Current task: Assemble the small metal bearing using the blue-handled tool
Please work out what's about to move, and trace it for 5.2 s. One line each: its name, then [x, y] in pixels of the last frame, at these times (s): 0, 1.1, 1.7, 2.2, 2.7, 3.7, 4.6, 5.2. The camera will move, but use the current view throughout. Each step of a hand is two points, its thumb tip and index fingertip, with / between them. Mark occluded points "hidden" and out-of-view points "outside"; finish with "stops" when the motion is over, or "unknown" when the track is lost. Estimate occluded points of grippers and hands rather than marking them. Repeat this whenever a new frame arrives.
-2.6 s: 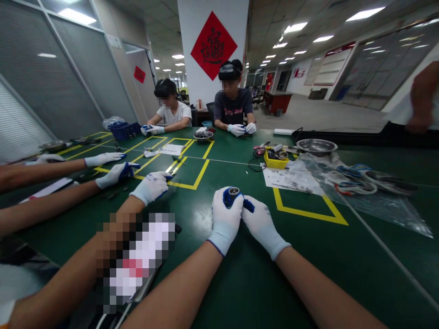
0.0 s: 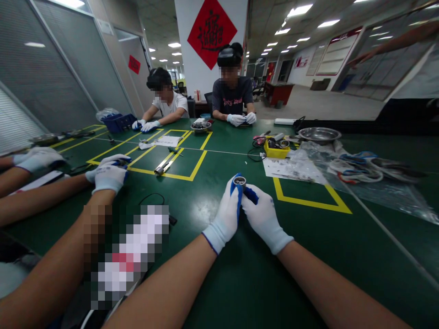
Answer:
right hand: [237, 191]/[233, 188] [239, 195]/[233, 195] [238, 196]/[231, 193] [235, 196]/[232, 191] [233, 198]/[230, 194] [236, 197]/[233, 194] [236, 197]/[232, 193] [236, 196]/[234, 198]

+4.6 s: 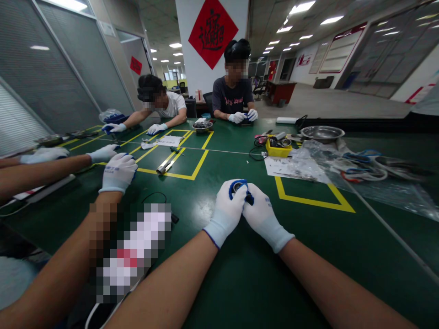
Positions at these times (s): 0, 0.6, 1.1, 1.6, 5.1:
cylindrical metal bearing: [238, 188] [238, 188] [239, 186] [236, 185] [247, 199]
left hand: [244, 187]/[244, 182] [244, 187]/[244, 183] [248, 191]/[241, 179] [243, 189]/[237, 177] [203, 178]/[203, 181]
right hand: [237, 196]/[234, 192] [237, 195]/[236, 196] [235, 192]/[237, 195] [238, 192]/[234, 191] [233, 194]/[236, 181]

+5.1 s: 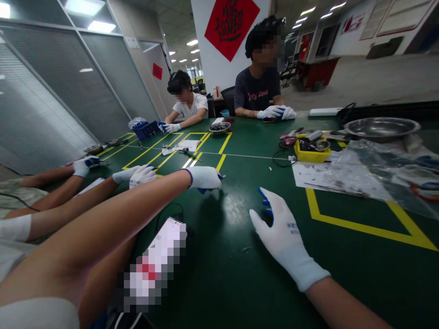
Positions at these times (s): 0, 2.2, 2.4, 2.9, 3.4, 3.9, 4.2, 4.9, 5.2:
cylindrical metal bearing: [268, 215] [263, 205] [263, 203] [288, 198] [283, 205] [285, 204] [285, 200] [291, 200] [292, 199]
small metal pin: hidden hidden hidden hidden [245, 196] [247, 205] [249, 204] [253, 203] [255, 203]
left hand: [219, 187]/[219, 189] [213, 185]/[204, 185] [235, 187]/[224, 187] [256, 201]/[257, 194] [255, 200]/[252, 189] [260, 202]/[260, 187] [259, 201]/[263, 186] [268, 201]/[271, 184] [269, 200]/[268, 184]
right hand: [252, 209]/[256, 192] [257, 207]/[255, 208] [259, 205]/[256, 205] [276, 199]/[276, 196] [272, 203]/[272, 202] [271, 204]/[273, 202] [267, 196]/[267, 200] [268, 197]/[275, 198] [269, 195]/[275, 196]

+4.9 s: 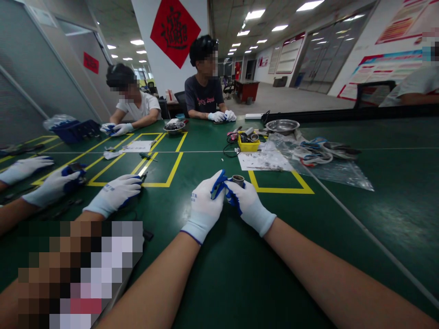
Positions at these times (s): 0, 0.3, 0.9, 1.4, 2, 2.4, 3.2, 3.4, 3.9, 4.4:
cylindrical metal bearing: [238, 181] [239, 180] [239, 180] [243, 178] [231, 189] [229, 193] stops
left hand: [222, 187]/[223, 171] [223, 185]/[221, 172] [224, 186]/[225, 177] [219, 184]/[221, 179] [224, 192]/[225, 191] [226, 197]/[229, 198] [224, 197]/[224, 200] stops
right hand: [221, 182]/[228, 183] [222, 180]/[227, 182] [223, 181]/[227, 183] [226, 177]/[228, 181] [219, 194]/[221, 194] [216, 200]/[218, 199] [220, 198]/[223, 200] stops

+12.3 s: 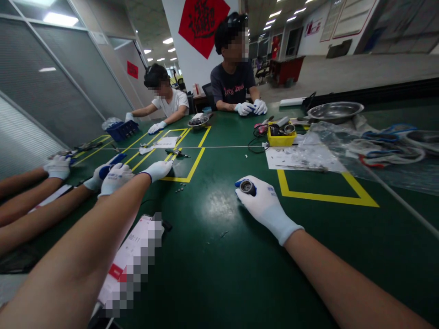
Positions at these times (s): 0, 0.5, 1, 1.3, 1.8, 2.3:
left hand: [175, 167]/[171, 166] [186, 182]/[182, 189] unknown
right hand: [238, 189]/[237, 189] [238, 189]/[237, 189] [237, 189]/[236, 188] [237, 188]/[237, 187] [241, 186]/[240, 184] [248, 193]/[241, 187]

